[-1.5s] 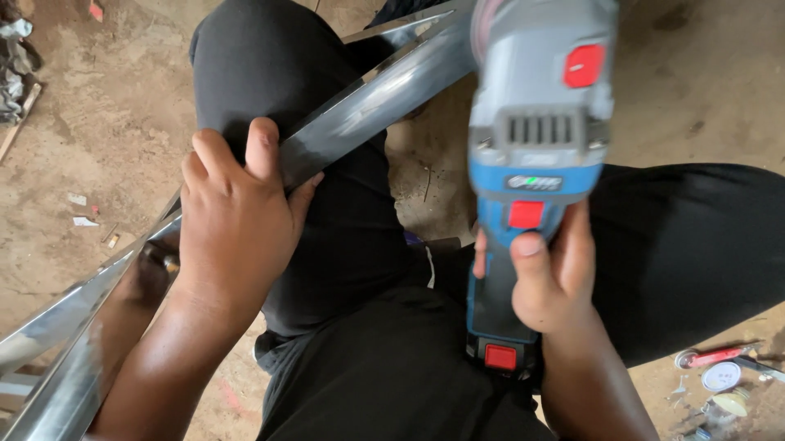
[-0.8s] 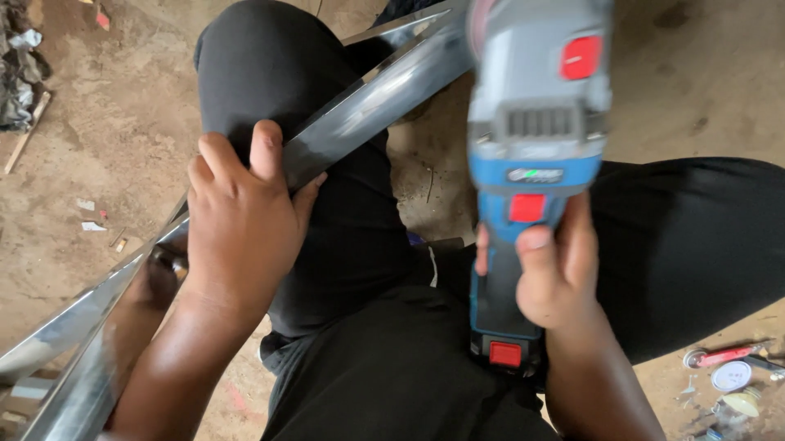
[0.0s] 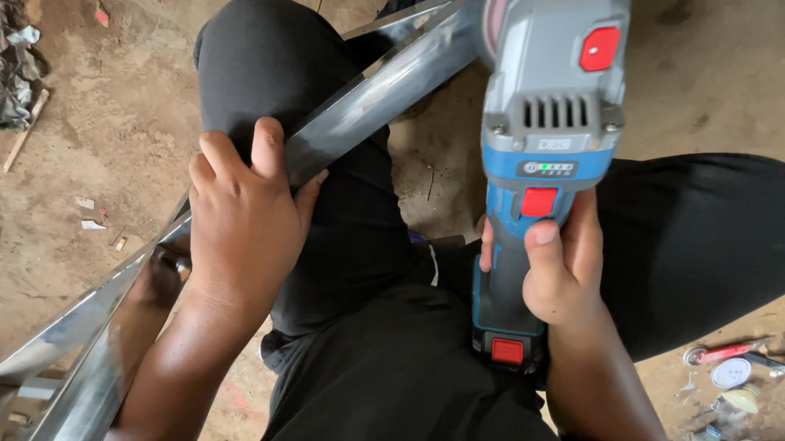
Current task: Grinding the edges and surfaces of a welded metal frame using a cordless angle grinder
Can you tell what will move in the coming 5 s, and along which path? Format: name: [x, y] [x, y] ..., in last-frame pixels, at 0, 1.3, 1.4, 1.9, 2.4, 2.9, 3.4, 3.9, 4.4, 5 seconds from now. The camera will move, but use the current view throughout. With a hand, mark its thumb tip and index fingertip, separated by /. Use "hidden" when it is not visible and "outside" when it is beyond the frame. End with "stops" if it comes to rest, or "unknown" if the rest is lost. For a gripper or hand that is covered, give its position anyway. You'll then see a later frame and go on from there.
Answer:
blue and gray cordless angle grinder: [545, 168] [538, 169] [516, 174] [539, 167] [503, 181] [517, 173] [575, 145] [745, 129] [616, 175] [586, 169]
right hand: [536, 219]/[536, 163] [532, 224]/[533, 162] [513, 229]/[518, 168] [534, 218]/[536, 157] [508, 233]/[511, 167] [514, 229]/[515, 164] [570, 207]/[555, 143] outside/[688, 95] [668, 212]/[559, 171] [611, 201]/[545, 156]

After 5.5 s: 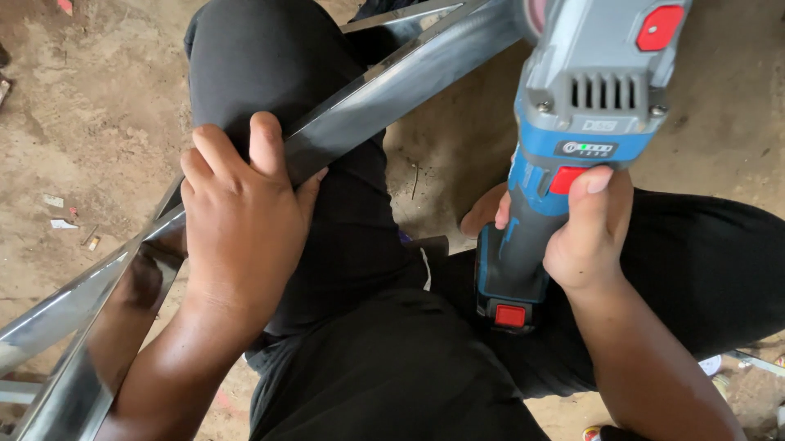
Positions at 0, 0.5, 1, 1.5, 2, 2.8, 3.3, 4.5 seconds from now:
blue and gray cordless angle grinder: [578, 149] [574, 149] [573, 145] [546, 157] [499, 180] [485, 188] [685, 140] [756, 148]
welded shiny steel tube frame: [294, 154] [296, 155] [296, 153] [296, 153] [298, 155] [299, 154] [291, 157] [162, 46]
left hand: [307, 169]/[251, 126] [309, 166]/[254, 125] [308, 166]/[252, 125] [307, 166]/[254, 122] [309, 165]/[256, 124] [311, 165]/[258, 124] [322, 165]/[259, 118] outside
right hand: [601, 174]/[538, 146] [596, 174]/[539, 145] [595, 169]/[532, 145] [562, 173]/[515, 150] [510, 204]/[492, 161] [502, 209]/[488, 160] [778, 174]/[651, 100] outside/[741, 96]

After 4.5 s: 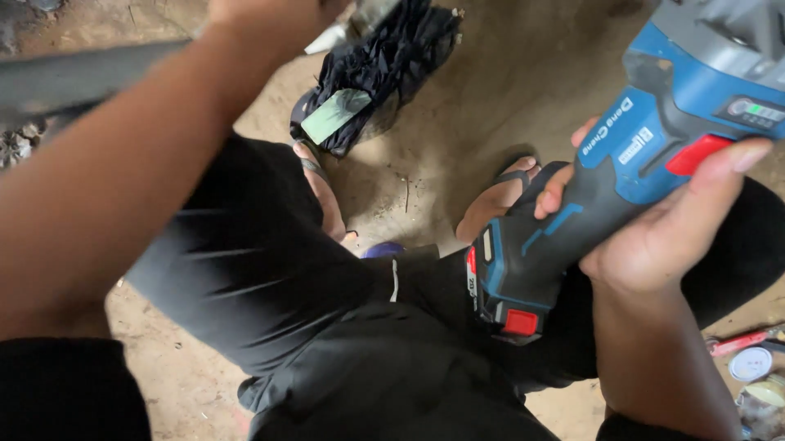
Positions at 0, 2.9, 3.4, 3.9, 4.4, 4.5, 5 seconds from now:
blue and gray cordless angle grinder: [656, 137] [615, 123] [612, 132] [627, 131] [687, 99] [691, 89] [669, 99]
welded shiny steel tube frame: [141, 71] hidden hidden [253, 125] [256, 119] [251, 112] [340, 68]
right hand: [763, 168]/[644, 93] [716, 141]/[606, 75] [704, 150]/[591, 97] [573, 158]/[602, 111] [642, 132]/[645, 81] [647, 127]/[652, 69] [678, 118]/[631, 71]

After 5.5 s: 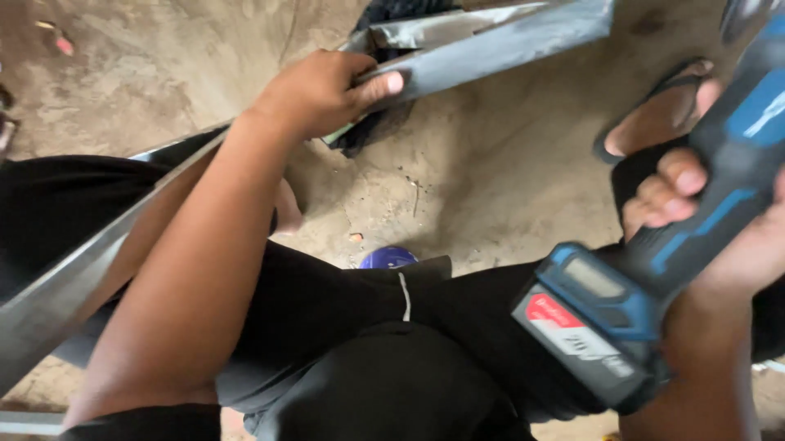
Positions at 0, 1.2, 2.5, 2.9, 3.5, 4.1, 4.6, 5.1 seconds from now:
blue and gray cordless angle grinder: [736, 153] [696, 149] [644, 160] [628, 143] [579, 143] [576, 141] [605, 137] [543, 147]
welded shiny steel tube frame: [294, 104] [263, 131] [279, 104] [289, 102] [294, 98] stops
left hand: [399, 93]/[362, 91] [328, 97]/[302, 30] [369, 124]/[368, 73] [361, 114]/[364, 78] [364, 115]/[359, 80] [365, 118]/[357, 89] stops
right hand: [774, 157]/[709, 84] [710, 188]/[664, 116] [584, 185]/[652, 128] [566, 168]/[616, 138] [531, 170]/[584, 143] [528, 170]/[582, 137] [547, 166]/[619, 121] [502, 179]/[558, 136]

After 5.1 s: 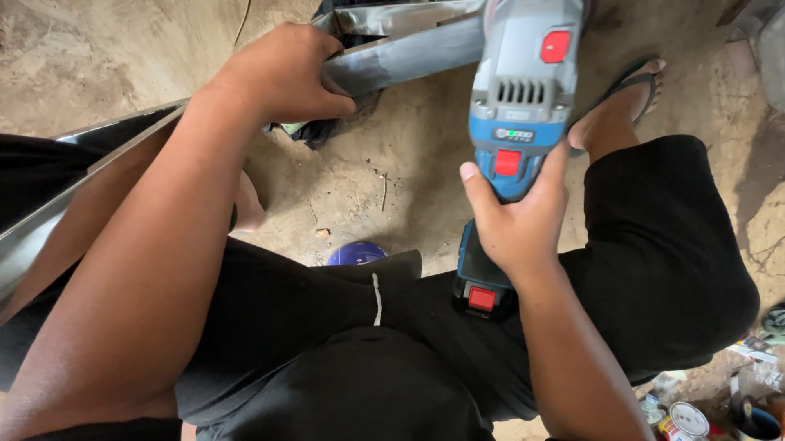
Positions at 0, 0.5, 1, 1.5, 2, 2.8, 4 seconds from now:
blue and gray cordless angle grinder: [513, 141] [542, 136] [551, 132] [513, 137] [555, 128] [555, 127] [583, 130]
right hand: [474, 172]/[527, 130] [496, 164]/[551, 124] [503, 161]/[561, 120] [475, 167]/[528, 124] [506, 155]/[561, 121] [506, 153]/[564, 114] [528, 154]/[600, 112]

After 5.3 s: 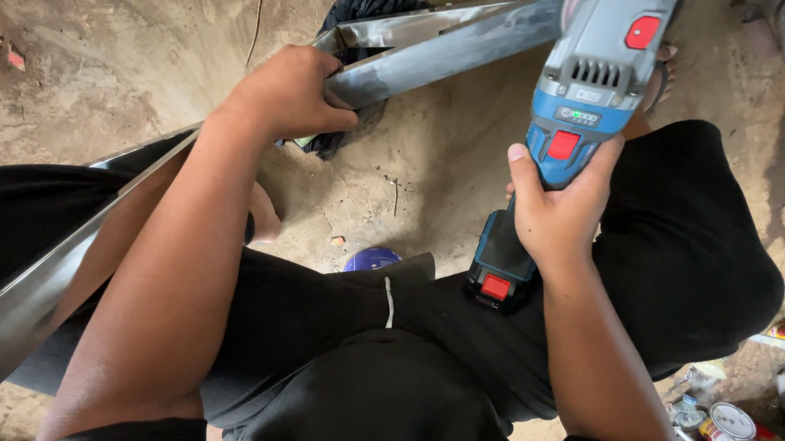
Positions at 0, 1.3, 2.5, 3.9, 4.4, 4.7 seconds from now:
blue and gray cordless angle grinder: [570, 126] [574, 125] [565, 121] [561, 125] [475, 147] [508, 136]
right hand: [521, 156]/[578, 123] [522, 155]/[583, 116] [516, 151]/[577, 110] [515, 155]/[572, 120] [451, 179]/[496, 139] [473, 169]/[532, 120]

